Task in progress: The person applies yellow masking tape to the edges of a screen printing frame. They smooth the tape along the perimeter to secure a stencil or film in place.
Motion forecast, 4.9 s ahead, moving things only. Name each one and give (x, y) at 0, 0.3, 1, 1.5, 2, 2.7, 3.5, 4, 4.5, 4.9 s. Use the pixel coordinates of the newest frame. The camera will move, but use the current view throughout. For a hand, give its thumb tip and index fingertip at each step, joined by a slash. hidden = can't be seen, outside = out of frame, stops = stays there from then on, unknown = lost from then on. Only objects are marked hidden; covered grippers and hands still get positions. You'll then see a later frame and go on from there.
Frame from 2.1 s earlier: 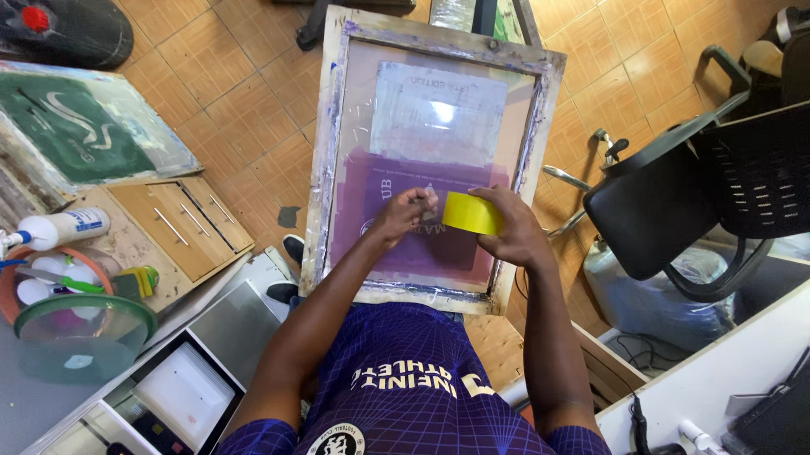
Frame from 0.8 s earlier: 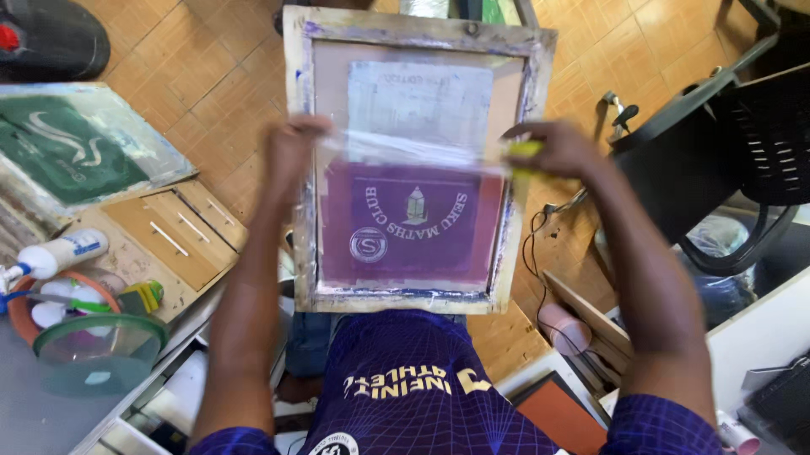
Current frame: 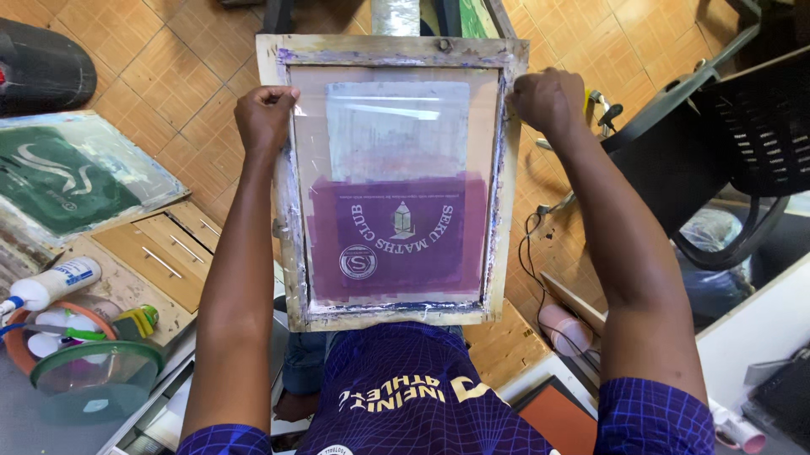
yellow tape roll: (586, 104) (540, 107) (539, 124) (534, 126) stops
left hand: (295, 91)/(294, 92) (296, 99)/(293, 99) (307, 104)/(298, 93) (308, 112)/(284, 89) (307, 113)/(287, 92) (303, 124)/(302, 106) (315, 148)/(319, 107) (340, 145)/(364, 109) (375, 151)/(396, 114) (417, 152)/(441, 115)
right hand: (517, 86)/(528, 108) (514, 103)/(524, 102) (518, 101)/(532, 103) (515, 103)/(529, 105) (513, 106)/(527, 106) (515, 106)/(528, 105) (518, 106)/(531, 106) (517, 102)/(531, 101) stops

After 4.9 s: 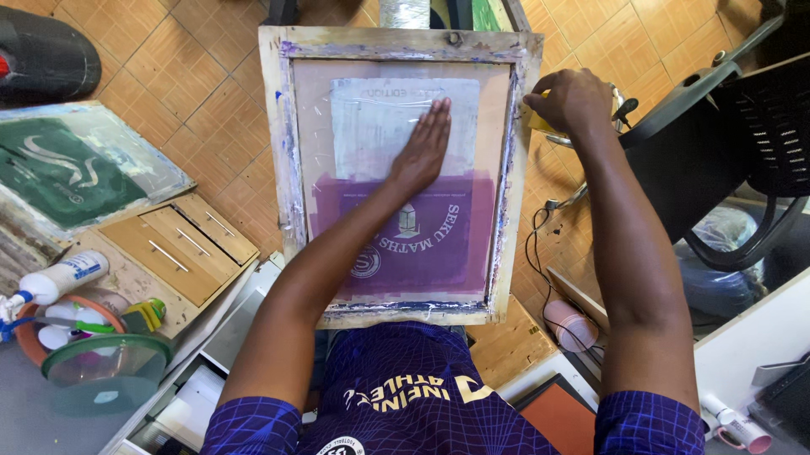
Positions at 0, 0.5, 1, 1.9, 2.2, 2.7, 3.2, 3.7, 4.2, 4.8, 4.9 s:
yellow tape roll: (543, 119) (551, 122) (545, 125) (587, 119) (591, 119) (579, 123) (566, 127) (549, 153) stops
wooden screen printing frame: (402, 181) (402, 181) (402, 181) (402, 181) (402, 181) (402, 181) (403, 176) (399, 189) (387, 192) stops
left hand: (424, 147)/(449, 108) (424, 153)/(447, 121) (462, 145)/(484, 118) (450, 130)/(470, 99) (361, 135)/(382, 88) (313, 124)/(316, 92) (316, 179)/(284, 180) (311, 194)/(292, 205) (319, 188)/(303, 184) (416, 145)/(429, 119) (415, 146)/(428, 121)
right hand: (523, 95)/(535, 94) (524, 96)/(536, 96) (524, 98)/(530, 96) (517, 97)/(523, 95) (520, 97)/(524, 100) (519, 93)/(525, 82) (553, 114)/(618, 82) (482, 217)/(509, 189) (496, 202)/(533, 189) (447, 139)/(477, 117) (458, 138)/(486, 115)

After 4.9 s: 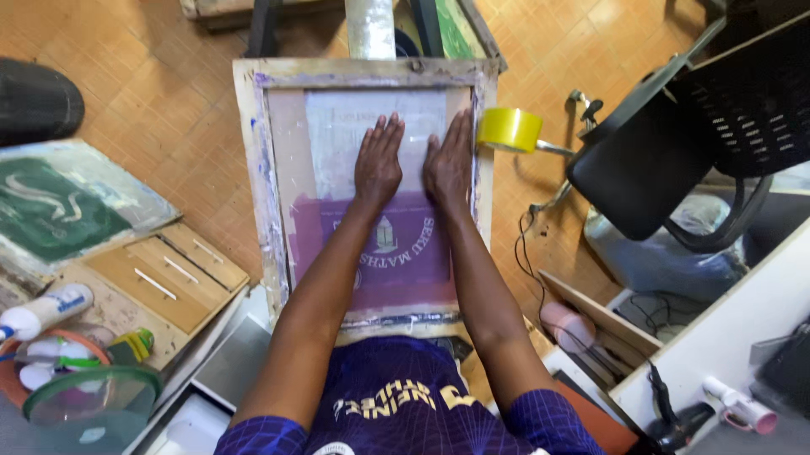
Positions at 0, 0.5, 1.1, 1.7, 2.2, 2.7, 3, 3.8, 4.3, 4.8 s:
yellow tape roll: (509, 129) (509, 129) (497, 110) (493, 118) (489, 116) (491, 118) (494, 117) (494, 126) (500, 136) (543, 182)
small cutting blade: hidden hidden hidden (461, 120) (465, 129) (472, 113) (468, 108) (456, 92) (456, 96) (458, 98)
left hand: (393, 148)/(403, 122) (394, 142)/(404, 117) (442, 145)/(443, 149) (460, 124)/(465, 135) (459, 123)/(461, 134) (469, 110)/(468, 123) (464, 75)/(467, 94) (472, 111)/(455, 116) (475, 118)/(456, 119) (475, 122)/(456, 120)
right hand: (433, 136)/(458, 112) (433, 148)/(460, 130) (494, 121)/(531, 95) (510, 122)/(520, 104) (508, 114)/(515, 107) (507, 115)/(515, 107) (514, 114)/(518, 110) (464, 114)/(478, 109) (478, 123)/(483, 117) (545, 170)/(538, 158)

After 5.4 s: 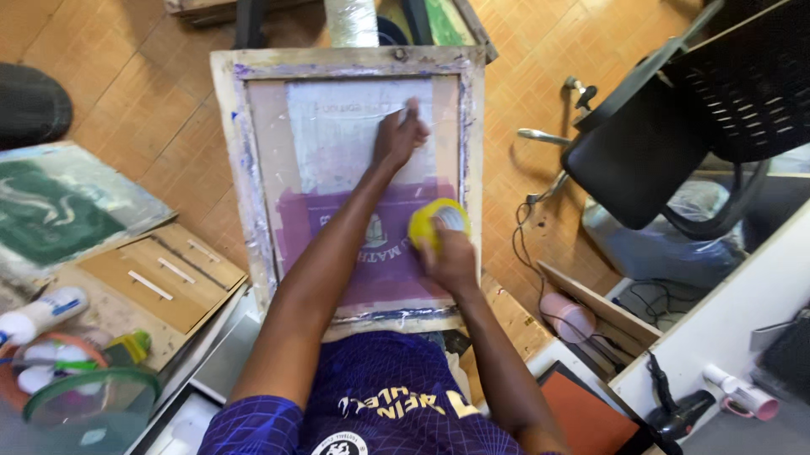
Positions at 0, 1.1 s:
yellow tape roll: (438, 227) (415, 242)
left hand: (413, 99)/(427, 132) (311, 128)/(298, 101)
right hand: (422, 240)/(435, 216) (412, 139)/(450, 111)

